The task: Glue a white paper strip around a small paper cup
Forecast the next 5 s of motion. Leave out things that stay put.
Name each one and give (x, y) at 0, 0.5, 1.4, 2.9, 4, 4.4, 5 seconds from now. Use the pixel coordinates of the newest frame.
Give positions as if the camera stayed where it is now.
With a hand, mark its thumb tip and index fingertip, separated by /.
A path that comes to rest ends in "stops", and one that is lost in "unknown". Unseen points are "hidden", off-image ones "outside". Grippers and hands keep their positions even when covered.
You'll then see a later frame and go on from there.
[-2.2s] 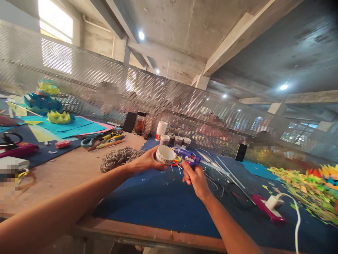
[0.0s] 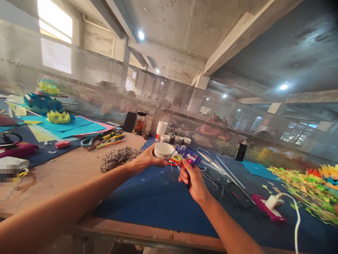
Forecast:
blue hot glue gun: (190, 157) (190, 156) (192, 157) hidden (186, 161) stops
left hand: (168, 164)/(169, 149) (170, 164)/(169, 148) (169, 162)/(165, 143) (170, 163)/(168, 145) (171, 165)/(167, 146) (170, 165)/(167, 147) (171, 168)/(169, 149)

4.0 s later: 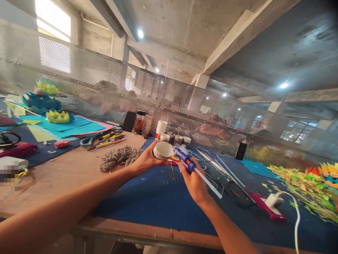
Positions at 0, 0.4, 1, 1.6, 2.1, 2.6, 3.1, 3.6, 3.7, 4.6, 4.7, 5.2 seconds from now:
blue hot glue gun: (185, 160) (185, 160) (185, 161) (184, 161) (183, 161) (191, 155) (190, 153) (190, 154) stops
left hand: (170, 164)/(167, 145) (170, 165)/(167, 146) (170, 167)/(169, 148) (171, 169)/(170, 150) (171, 170)/(170, 151) (169, 167)/(172, 152) (166, 165)/(173, 155) (167, 166)/(174, 154) (167, 166)/(174, 153) (167, 168)/(172, 155) (167, 168)/(172, 154) (166, 167)/(171, 152)
right hand: (181, 163)/(182, 165) (181, 163)/(182, 165) (180, 164)/(181, 164) (180, 165)/(181, 164) (179, 165)/(179, 164) (185, 158)/(182, 167) (188, 154)/(183, 160) (188, 156)/(183, 163) (188, 156)/(183, 163) (186, 159)/(188, 172) stops

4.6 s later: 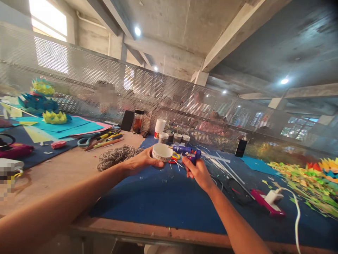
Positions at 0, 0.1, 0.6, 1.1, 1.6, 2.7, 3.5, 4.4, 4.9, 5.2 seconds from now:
right hand: (183, 158)/(187, 170) (183, 158)/(186, 170) (184, 158)/(187, 170) (184, 159)/(185, 169) (188, 154)/(184, 160) (185, 156)/(182, 164) (184, 158)/(184, 167) (184, 158)/(185, 168) (185, 158)/(185, 169) (187, 156)/(184, 164)

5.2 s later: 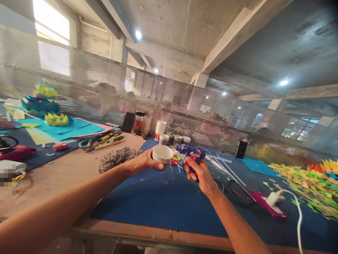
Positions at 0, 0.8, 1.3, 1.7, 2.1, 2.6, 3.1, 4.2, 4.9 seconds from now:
left hand: (164, 168)/(171, 156) (166, 167)/(170, 151) (166, 167)/(169, 150) (166, 167)/(169, 151) (166, 167)/(168, 151) (166, 166)/(168, 148) stops

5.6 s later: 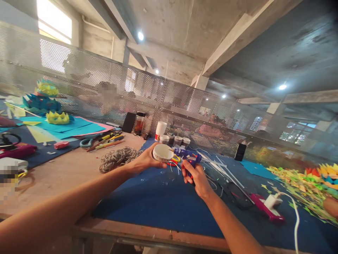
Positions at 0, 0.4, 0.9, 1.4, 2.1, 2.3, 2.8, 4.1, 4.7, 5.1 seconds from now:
left hand: (168, 167)/(167, 149) (168, 167)/(167, 149) (167, 164)/(167, 147) (167, 163)/(169, 154) (167, 164)/(171, 157) (167, 165)/(170, 156) stops

